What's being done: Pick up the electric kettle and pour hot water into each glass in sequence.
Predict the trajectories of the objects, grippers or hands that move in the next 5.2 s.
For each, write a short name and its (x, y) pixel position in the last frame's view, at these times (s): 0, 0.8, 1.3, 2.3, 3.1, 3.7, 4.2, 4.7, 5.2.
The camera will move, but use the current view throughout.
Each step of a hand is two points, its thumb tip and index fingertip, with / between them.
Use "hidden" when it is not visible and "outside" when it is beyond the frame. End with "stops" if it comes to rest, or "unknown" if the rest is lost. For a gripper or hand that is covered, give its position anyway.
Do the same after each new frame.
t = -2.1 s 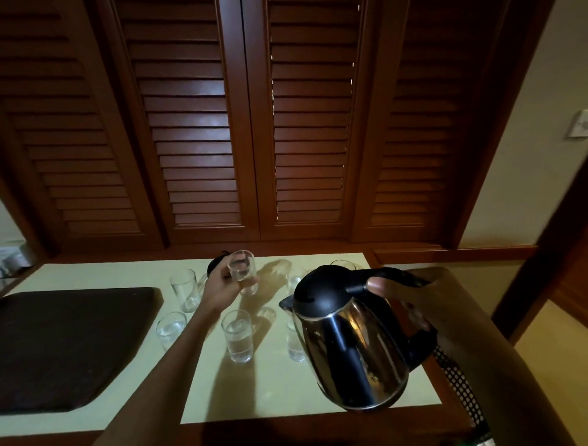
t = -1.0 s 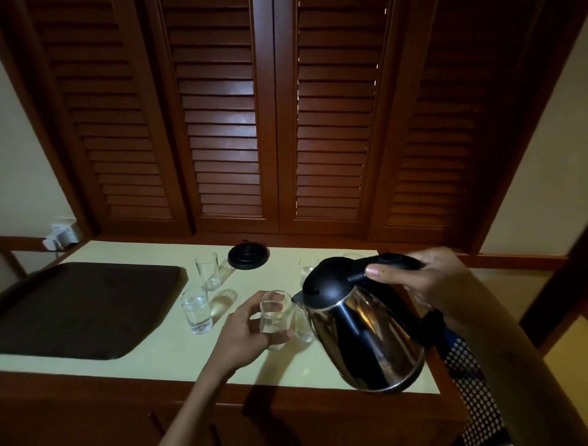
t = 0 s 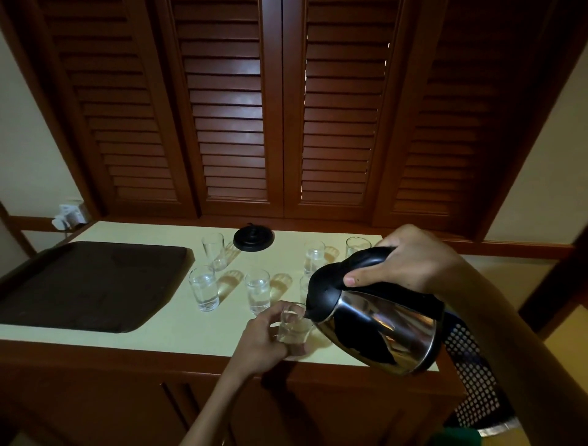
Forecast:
steel electric kettle with black handle: (375, 313) (383, 311) (389, 313) (391, 316) (390, 316) (393, 317) (399, 321) (392, 298) (356, 278)
clear drinking glass: (294, 328) (300, 329) (302, 333) (304, 336) (303, 336) (304, 337) (305, 331) (286, 254) (272, 246)
left hand: (308, 352)/(303, 315) (313, 351)/(305, 316) (313, 354)/(309, 317) (315, 353)/(312, 319) (318, 354)/(311, 318) (318, 354)/(311, 319) (318, 348)/(308, 314) (295, 272)/(288, 244) (285, 256)/(272, 243)
right hand: (338, 286)/(361, 284) (349, 290)/(371, 281) (355, 292)/(375, 284) (356, 298)/(379, 289) (355, 291)/(376, 286) (356, 293)/(377, 288) (394, 287)/(404, 289) (417, 255)/(447, 269) (382, 235)/(399, 252)

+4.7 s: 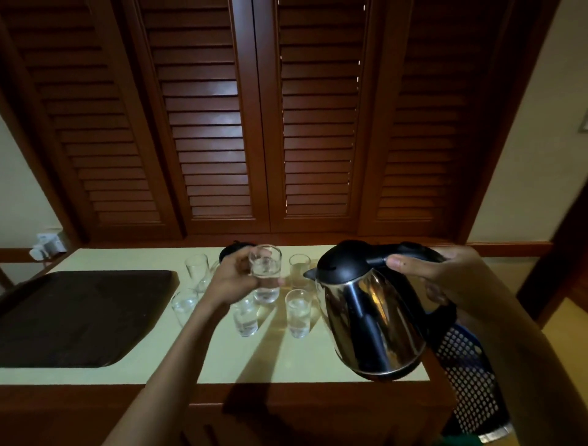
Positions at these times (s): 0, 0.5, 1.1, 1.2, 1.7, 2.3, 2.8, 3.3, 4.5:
steel electric kettle with black handle: (370, 312) (335, 294) (315, 284) (309, 282) (263, 281) (222, 283) (215, 279) (204, 289) (200, 314)
clear drinking glass: (266, 273) (256, 265) (256, 269) (250, 267) stops
clear drinking glass: (199, 273) (199, 273) (199, 273) (199, 273) (199, 273) (199, 271) (190, 255) (170, 263) (186, 334)
left hand: (278, 290)/(270, 262) (270, 273)/(257, 260) (267, 284)/(257, 261) (263, 280)/(251, 247) (202, 279)/(183, 260) (191, 268)/(200, 272) (196, 254)/(191, 246) (178, 283)/(174, 248) (192, 360)/(191, 315)
right hand: (392, 267)/(420, 280) (358, 249)/(376, 265) (336, 240)/(351, 252) (330, 238)/(340, 244) (285, 238)/(294, 240) (239, 244)/(256, 256) (233, 242)/(247, 254) (224, 245)/(231, 249) (173, 283)/(211, 280)

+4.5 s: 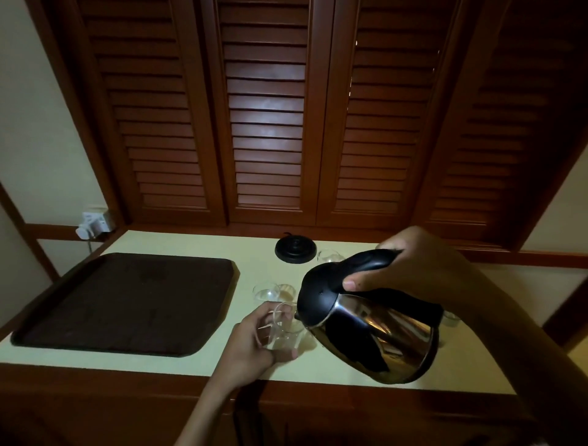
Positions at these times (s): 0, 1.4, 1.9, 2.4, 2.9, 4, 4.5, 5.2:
steel electric kettle with black handle: (367, 319) (371, 324) (377, 323) (378, 322) (379, 322) (384, 323) (388, 321) (373, 303)
clear drinking glass: (286, 331) (288, 344) (291, 344) (292, 342) (294, 341) (297, 346) (298, 346) (272, 263)
left hand: (297, 360)/(291, 311) (298, 371)/(293, 324) (299, 370)/(293, 324) (300, 370)/(293, 323) (301, 367)/(296, 323) (305, 369)/(299, 327) (307, 371)/(302, 328) (281, 284)/(275, 249)
right hand: (343, 283)/(363, 281) (329, 296)/(358, 288) (335, 297)/(363, 288) (337, 296)/(367, 288) (338, 295)/(366, 289) (343, 297)/(369, 288) (348, 293)/(376, 287) (395, 253)/(400, 263)

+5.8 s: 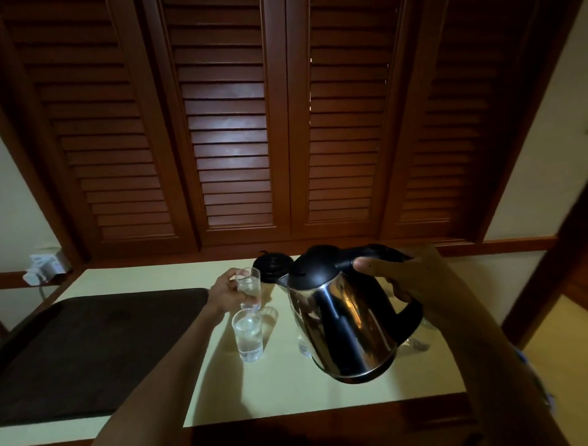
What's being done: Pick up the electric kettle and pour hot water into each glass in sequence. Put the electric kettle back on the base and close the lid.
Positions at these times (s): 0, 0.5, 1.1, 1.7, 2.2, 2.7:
steel electric kettle with black handle: (342, 315) (329, 307) (298, 216) (279, 226) (276, 232) (276, 239)
left hand: (260, 306)/(248, 282) (248, 317)/(248, 281) (291, 184)/(285, 166) (273, 205)/(267, 202) (271, 212)/(267, 205) (272, 218)/(265, 216)
right hand: (353, 260)/(366, 268) (346, 259)/(355, 259) (316, 177)/(328, 189) (290, 204)/(302, 210) (288, 212)/(296, 219) (288, 217)/(303, 227)

